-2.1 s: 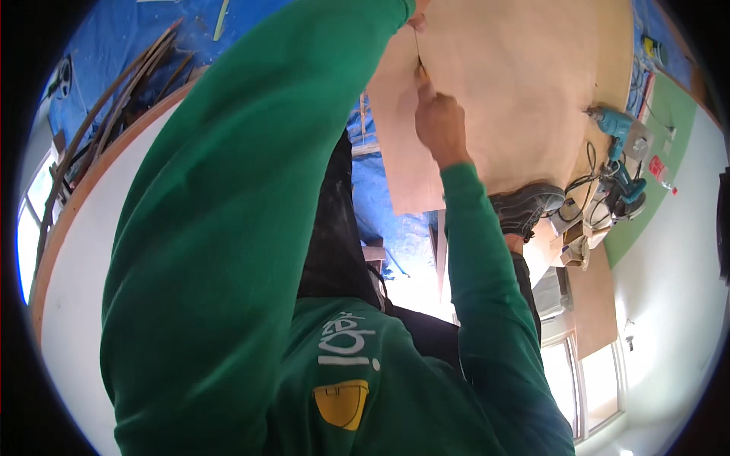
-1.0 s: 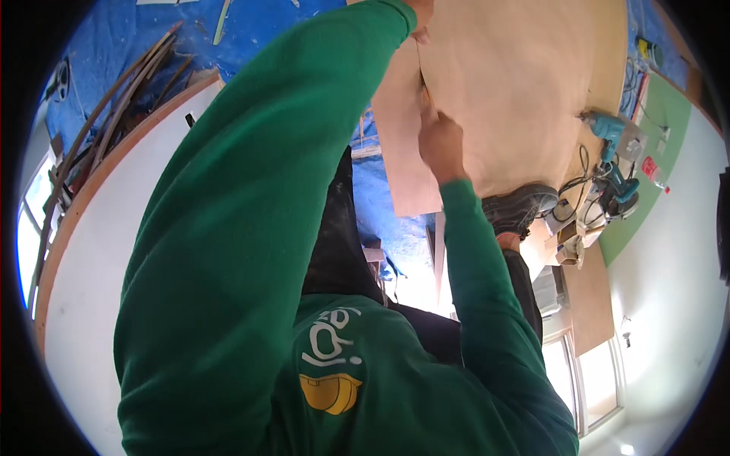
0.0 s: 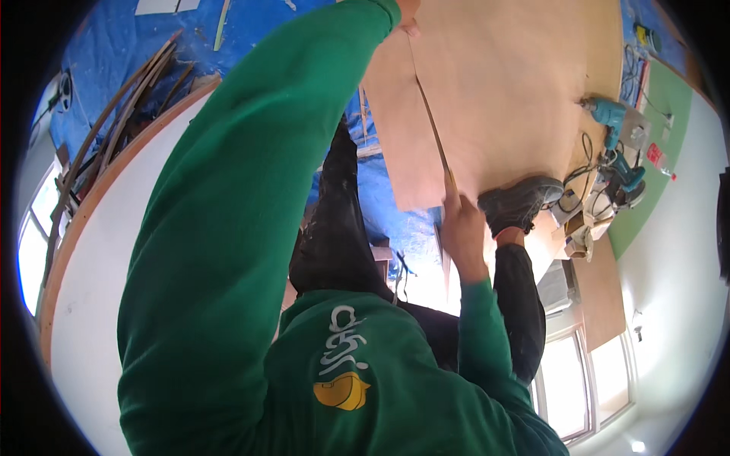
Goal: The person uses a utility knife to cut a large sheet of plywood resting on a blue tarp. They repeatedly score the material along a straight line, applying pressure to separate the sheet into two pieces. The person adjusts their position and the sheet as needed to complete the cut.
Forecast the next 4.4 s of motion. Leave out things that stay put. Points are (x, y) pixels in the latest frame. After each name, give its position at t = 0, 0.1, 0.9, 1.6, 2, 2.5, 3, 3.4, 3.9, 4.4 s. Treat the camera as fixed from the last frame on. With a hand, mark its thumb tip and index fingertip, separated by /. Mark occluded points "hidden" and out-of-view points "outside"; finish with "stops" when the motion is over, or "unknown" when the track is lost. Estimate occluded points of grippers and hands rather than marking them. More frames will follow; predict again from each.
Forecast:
yellow-handled hand saw (knife): (445, 165) (431, 88) (438, 136) (447, 181) (441, 151) (437, 129) (431, 107) (427, 92) (431, 123) (439, 151)
right hand: (445, 190)/(447, 173) (435, 118)/(439, 113) (440, 166)/(442, 147) (445, 204)/(447, 191) (441, 181)/(444, 167) (443, 160)/(443, 135) (433, 136)/(437, 123) (431, 125)/(433, 119) (433, 153)/(438, 151) (440, 179)/(444, 168)

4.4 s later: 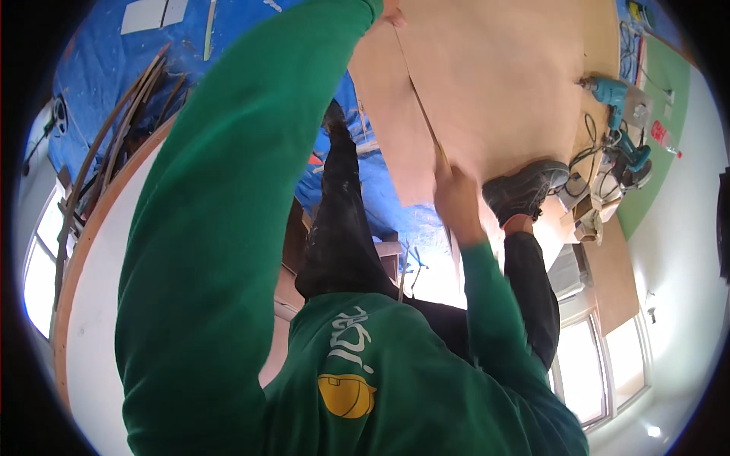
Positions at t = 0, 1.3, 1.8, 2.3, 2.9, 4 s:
yellow-handled hand saw (knife): (436, 141) (421, 95) (419, 95) (425, 120) (421, 102) (422, 101)
right hand: (439, 170)/(442, 158) (426, 119)/(429, 115) (421, 115)/(427, 105) (429, 136)/(431, 144) (427, 120)/(431, 111) (424, 119)/(427, 113)

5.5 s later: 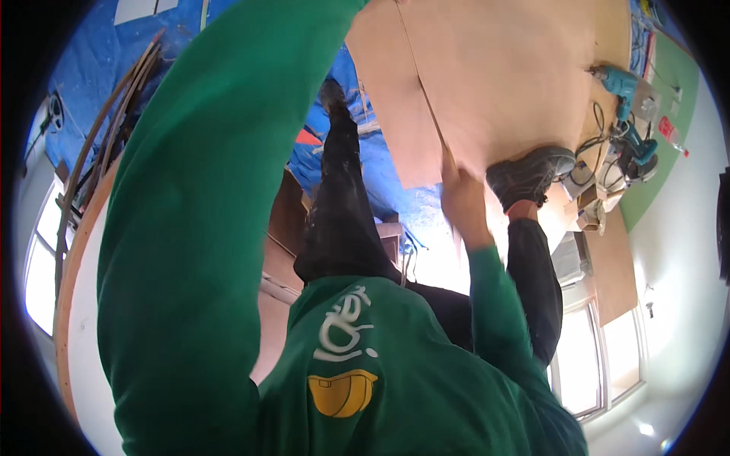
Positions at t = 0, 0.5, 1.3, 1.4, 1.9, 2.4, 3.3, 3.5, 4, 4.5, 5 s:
yellow-handled hand saw (knife): (441, 139) (450, 172) (426, 91) (441, 140) (436, 118) (427, 101) (438, 136) (419, 95) (429, 106) (435, 125) (435, 125)
right hand: (443, 171)/(446, 154) (452, 202)/(453, 183) (430, 126)/(433, 112) (441, 169)/(444, 154) (438, 143)/(438, 127) (431, 128)/(431, 110) (436, 165)/(438, 145) (417, 108)/(424, 96) (432, 121)/(456, 119) (594, 395)/(610, 328) (587, 327)/(605, 292)

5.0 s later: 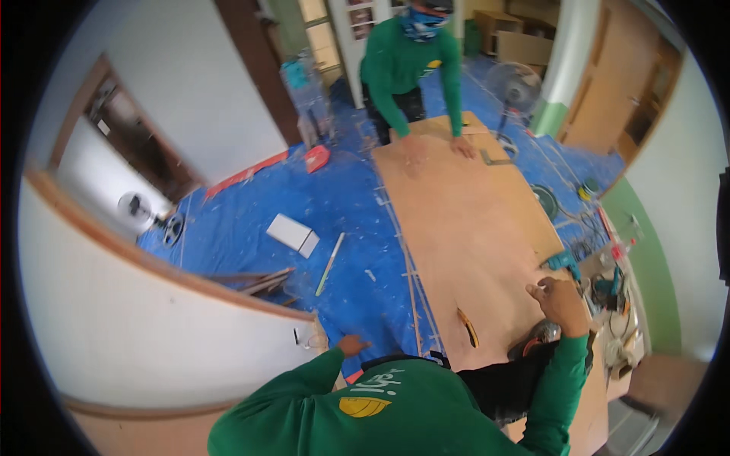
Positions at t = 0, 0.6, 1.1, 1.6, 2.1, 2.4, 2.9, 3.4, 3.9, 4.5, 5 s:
left hand: (371, 346)/(360, 336) (375, 392)/(364, 393) (380, 393)/(370, 395) (386, 388)/(377, 388) (388, 390)/(376, 387) (390, 388)/(378, 388) (386, 386)/(378, 384) (381, 395)/(381, 397) (380, 370)/(373, 366) (429, 319)/(433, 305) (438, 296)/(446, 283)
right hand: (533, 289)/(544, 288) (489, 282)/(495, 273) (487, 292)/(492, 277) (495, 304)/(503, 290) (491, 304)/(498, 292) (493, 304)/(501, 292) (495, 309)/(503, 295) (489, 320)/(498, 306) (556, 329)/(564, 319) (588, 326)/(590, 320) (549, 368)/(559, 362)

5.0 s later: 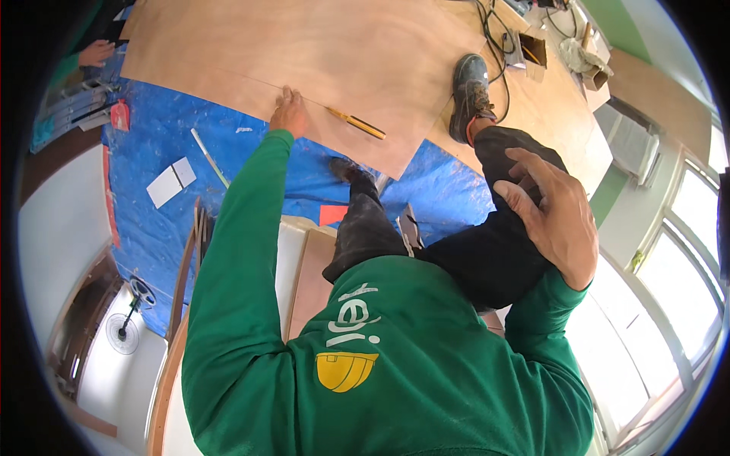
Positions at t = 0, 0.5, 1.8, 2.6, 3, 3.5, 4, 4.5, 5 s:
yellow-handled hand saw (knife): (356, 122) (356, 122) (356, 122) (383, 137) (350, 115) (348, 109) (354, 109) (365, 120) (391, 137)
left hand: (298, 112)/(294, 90) (304, 116)/(299, 95) (306, 89)/(269, 61) stops
right hand: (502, 189)/(517, 160) (512, 202)/(522, 152) (469, 174)/(469, 149) (414, 153)/(413, 148) (370, 124)/(374, 121) (357, 118)/(371, 114) (366, 120)/(376, 116) (382, 133)/(394, 132) (411, 157)/(420, 154)

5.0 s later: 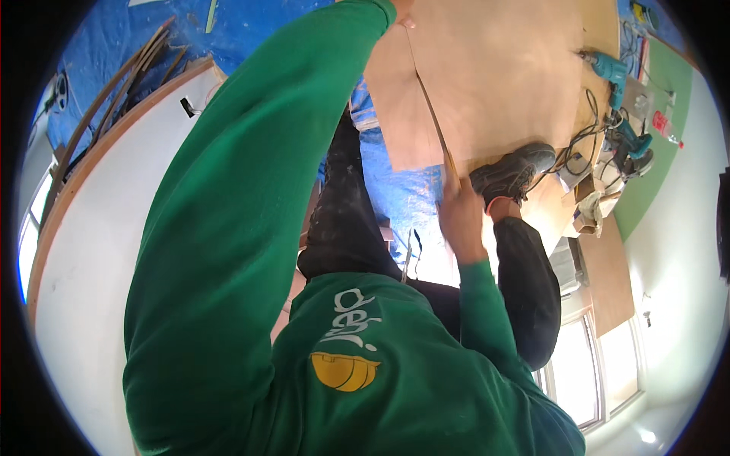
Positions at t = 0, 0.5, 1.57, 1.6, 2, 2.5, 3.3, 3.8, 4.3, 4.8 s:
yellow-handled hand saw (knife): (445, 149) (447, 169) (450, 176) (450, 175) (424, 91) (438, 123) (430, 103) (427, 88) (431, 97) (438, 112)
right hand: (441, 180)/(449, 184) (447, 203)/(454, 203) (446, 192)/(448, 186) (448, 201)/(450, 194) (428, 104)/(432, 112) (437, 151)/(442, 146) (429, 128)/(434, 122) (430, 110)/(433, 103) (434, 116)/(437, 115) (435, 133)/(438, 131)

